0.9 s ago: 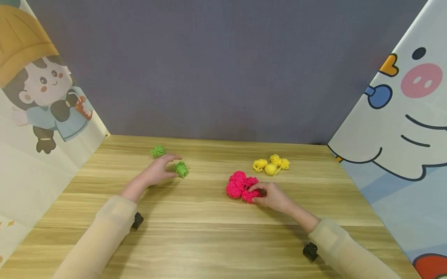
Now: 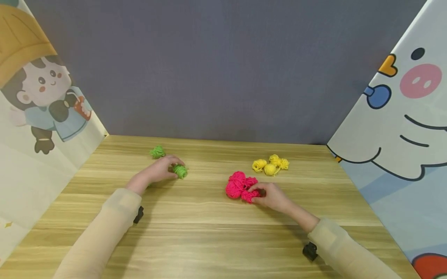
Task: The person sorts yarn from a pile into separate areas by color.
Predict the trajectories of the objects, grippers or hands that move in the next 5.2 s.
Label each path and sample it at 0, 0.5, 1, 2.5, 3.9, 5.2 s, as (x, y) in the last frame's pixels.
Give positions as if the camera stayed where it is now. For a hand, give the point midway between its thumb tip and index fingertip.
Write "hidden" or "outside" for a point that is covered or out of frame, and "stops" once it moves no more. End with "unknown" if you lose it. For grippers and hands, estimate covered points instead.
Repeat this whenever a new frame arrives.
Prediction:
green yarn ball: (180, 170) (180, 171) (182, 169) (198, 187) (200, 205) (198, 207)
left hand: (182, 171) (182, 174) (184, 173) (201, 190) (204, 210) (192, 195)

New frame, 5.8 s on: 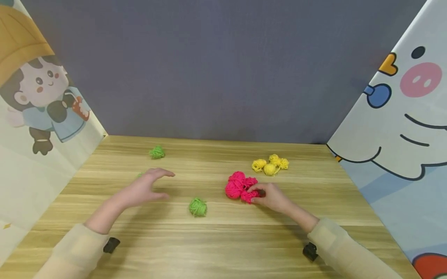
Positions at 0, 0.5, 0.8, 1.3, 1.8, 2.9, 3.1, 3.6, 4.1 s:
green yarn ball: (144, 181) (144, 181) (144, 181) (144, 181) (143, 181) (145, 181) (146, 179) (149, 174) (157, 171)
left hand: (171, 187) (156, 183) (147, 180) (141, 180) (144, 183) (147, 184) (149, 183) (154, 177) (160, 174)

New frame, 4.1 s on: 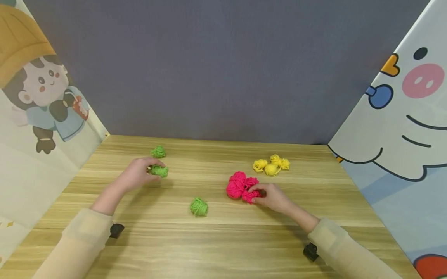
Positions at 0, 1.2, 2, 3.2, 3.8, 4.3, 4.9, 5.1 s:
green yarn ball: (159, 170) (188, 173) (200, 183) (201, 191) stops
left hand: (162, 173) (193, 177) (205, 187) (205, 194) (202, 189) (199, 175) (189, 156) (185, 150)

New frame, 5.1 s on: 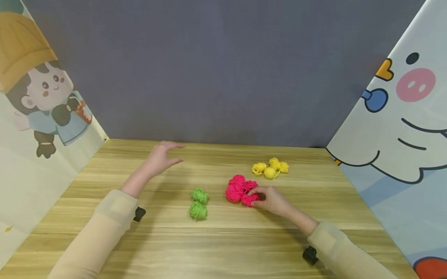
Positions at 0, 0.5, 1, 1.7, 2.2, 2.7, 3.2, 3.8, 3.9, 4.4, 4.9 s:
green yarn ball: (158, 154) (158, 154) (158, 154) (159, 154) (159, 155) (160, 155) (159, 153) (161, 150) (162, 150) (164, 150) (169, 156)
left hand: (185, 153) (172, 145) (166, 146) (161, 153) (161, 155) (161, 156) (160, 154) (164, 152) (165, 151) (168, 152) (174, 158)

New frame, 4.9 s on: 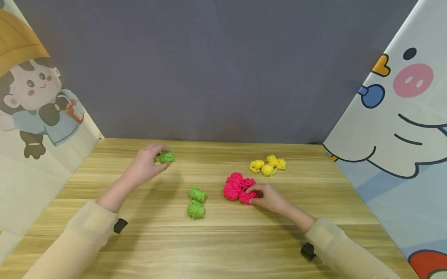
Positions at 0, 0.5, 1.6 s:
green yarn ball: (166, 157) (171, 168) (181, 198)
left hand: (170, 158) (175, 171) (184, 203)

